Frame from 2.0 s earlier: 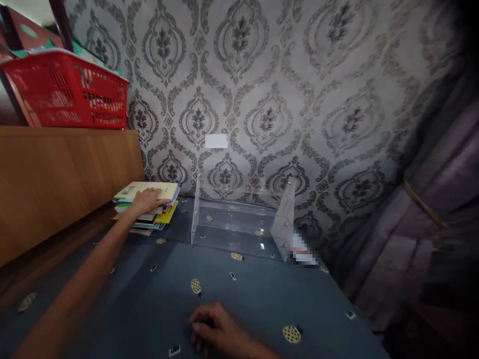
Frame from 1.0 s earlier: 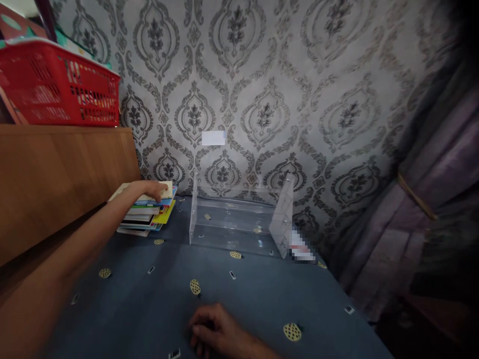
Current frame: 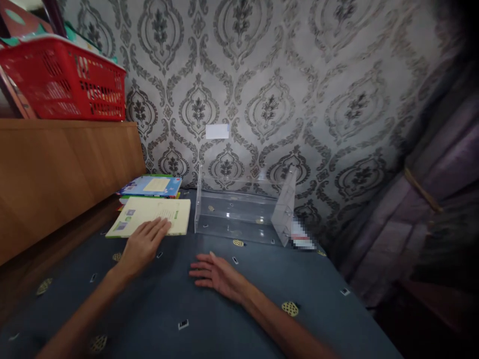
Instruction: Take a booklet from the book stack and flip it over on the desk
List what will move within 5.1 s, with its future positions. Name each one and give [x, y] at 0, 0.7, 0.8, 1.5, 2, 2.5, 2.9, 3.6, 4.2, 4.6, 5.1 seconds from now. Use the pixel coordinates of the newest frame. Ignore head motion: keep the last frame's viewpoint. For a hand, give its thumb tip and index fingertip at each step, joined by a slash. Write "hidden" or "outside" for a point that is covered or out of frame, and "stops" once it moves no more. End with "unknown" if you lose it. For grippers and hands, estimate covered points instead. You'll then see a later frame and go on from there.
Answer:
cream and green booklet: [151, 215] [197, 268] [207, 271] [241, 275] [241, 279] [242, 282] [241, 277] [238, 277] [236, 280] [236, 289] [220, 315]
left hand: [157, 237]/[172, 226] [197, 281]/[204, 263] [196, 277]/[202, 260] [220, 263]/[224, 254] [216, 265]/[223, 253] [212, 267]/[224, 252] [218, 287]/[228, 262] [217, 264]/[221, 253] [216, 263]/[219, 253] [216, 262]/[217, 251] [218, 261]/[219, 248]
right hand: [210, 252]/[197, 259] [222, 272]/[218, 262] [231, 274]/[226, 264] [248, 273]/[238, 259] [256, 266]/[253, 251] [262, 265]/[257, 250] [261, 262]/[256, 251] [262, 262]/[257, 253] [261, 265]/[261, 265] [267, 265]/[268, 274] [242, 297]/[238, 301]

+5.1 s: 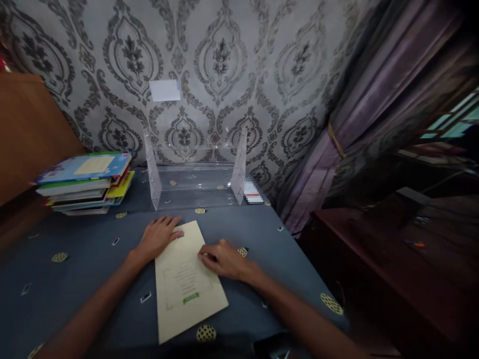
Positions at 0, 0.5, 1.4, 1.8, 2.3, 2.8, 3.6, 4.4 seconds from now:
cream and green booklet: [185, 274] [176, 271] [176, 271] [176, 271] [176, 271] [178, 270] [176, 286] [169, 216]
left hand: [181, 231]/[181, 219] [169, 212]/[175, 210] [175, 220]/[178, 218] [176, 222]/[180, 221] [178, 229]/[180, 224] [173, 310]/[184, 269] [158, 338]/[176, 309] [151, 209]/[150, 200]
right hand: [201, 256]/[199, 259] [174, 260]/[178, 263] [179, 242]/[177, 225] [189, 240]/[186, 225] [189, 241]/[186, 225] [189, 240]/[186, 225] [188, 249]/[183, 236] [195, 233]/[182, 230]

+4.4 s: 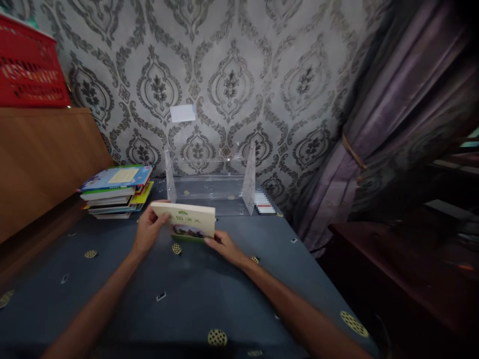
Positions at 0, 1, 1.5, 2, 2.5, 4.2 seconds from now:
cream and green booklet: [185, 219] [190, 259] [190, 262] [188, 260] [192, 255] [192, 249]
left hand: [170, 211]/[169, 205] [191, 230]/[192, 230] [192, 232]/[196, 229] [191, 232]/[195, 229] [190, 232]/[194, 230] [207, 237]/[209, 234]
right hand: [208, 236]/[195, 235] [216, 228]/[213, 228] [207, 236]/[201, 227] [202, 247]/[198, 234] [167, 314]/[154, 298] unknown

